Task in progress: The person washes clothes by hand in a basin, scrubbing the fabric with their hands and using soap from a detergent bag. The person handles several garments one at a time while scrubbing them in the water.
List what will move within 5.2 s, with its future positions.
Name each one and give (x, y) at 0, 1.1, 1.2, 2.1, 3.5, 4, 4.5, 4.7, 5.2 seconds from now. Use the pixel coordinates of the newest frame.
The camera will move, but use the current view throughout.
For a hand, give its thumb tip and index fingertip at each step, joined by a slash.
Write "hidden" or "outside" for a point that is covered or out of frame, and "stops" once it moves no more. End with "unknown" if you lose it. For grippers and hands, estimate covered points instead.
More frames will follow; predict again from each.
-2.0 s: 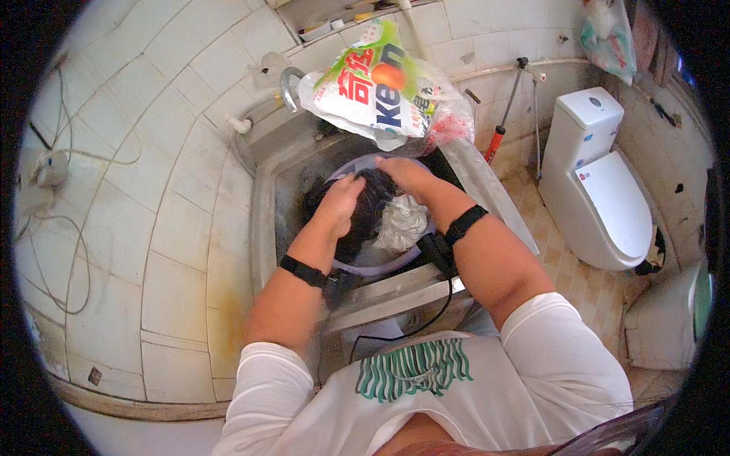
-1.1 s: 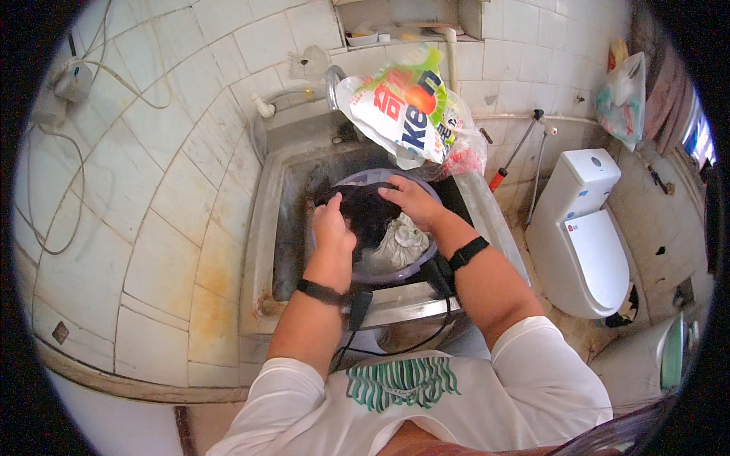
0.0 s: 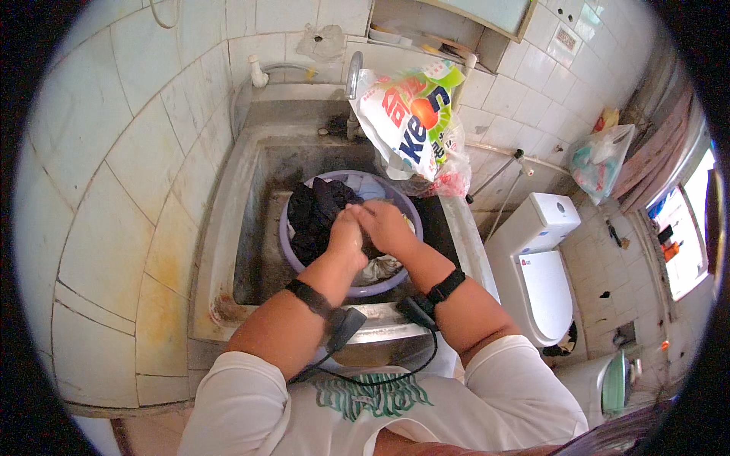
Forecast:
black garment: (322, 217) (324, 214) (321, 213) (350, 220) (351, 216) (324, 220) (322, 216) (332, 219) (358, 215)
left hand: (347, 206)/(361, 208) (356, 205)/(368, 206) (348, 199)/(360, 202) (333, 195)/(326, 198) (332, 191)/(319, 178) (356, 222)/(354, 216) (352, 220)/(352, 219) (357, 216)/(355, 220) (349, 189)/(361, 199)
right hand: (353, 212)/(361, 218) (366, 198)/(370, 208) (356, 207)/(363, 215) (374, 196)/(377, 211) (385, 204)/(387, 188) (366, 279)/(354, 274) (377, 281)/(362, 274) (372, 255)/(365, 248) (386, 193)/(382, 183)

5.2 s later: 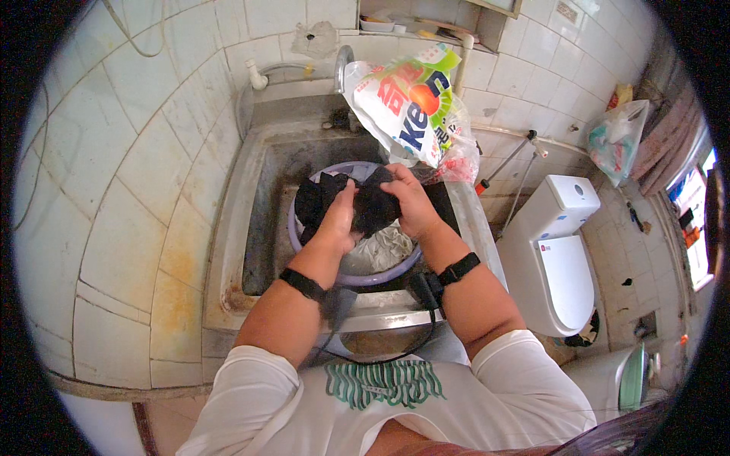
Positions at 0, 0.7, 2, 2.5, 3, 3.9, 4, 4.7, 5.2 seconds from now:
black garment: (359, 206) (329, 206) (323, 205) (332, 204) (329, 204) (356, 209) (360, 207) (366, 207) (365, 211)
left hand: (349, 181)/(363, 190) (348, 191)/(363, 197) (351, 191)/(367, 196) (360, 197)/(375, 204) (362, 189)/(374, 196) (332, 195)/(330, 185) (344, 203)/(348, 196) (357, 193)/(355, 179) (349, 185)/(349, 169)
right hand: (383, 183)/(380, 173) (363, 192)/(374, 192) (356, 197)/(366, 196) (372, 186)/(382, 192) (361, 231)/(364, 228) (383, 184)/(387, 188) (389, 179)/(395, 184) (388, 172)/(393, 181) (381, 180)/(388, 178)

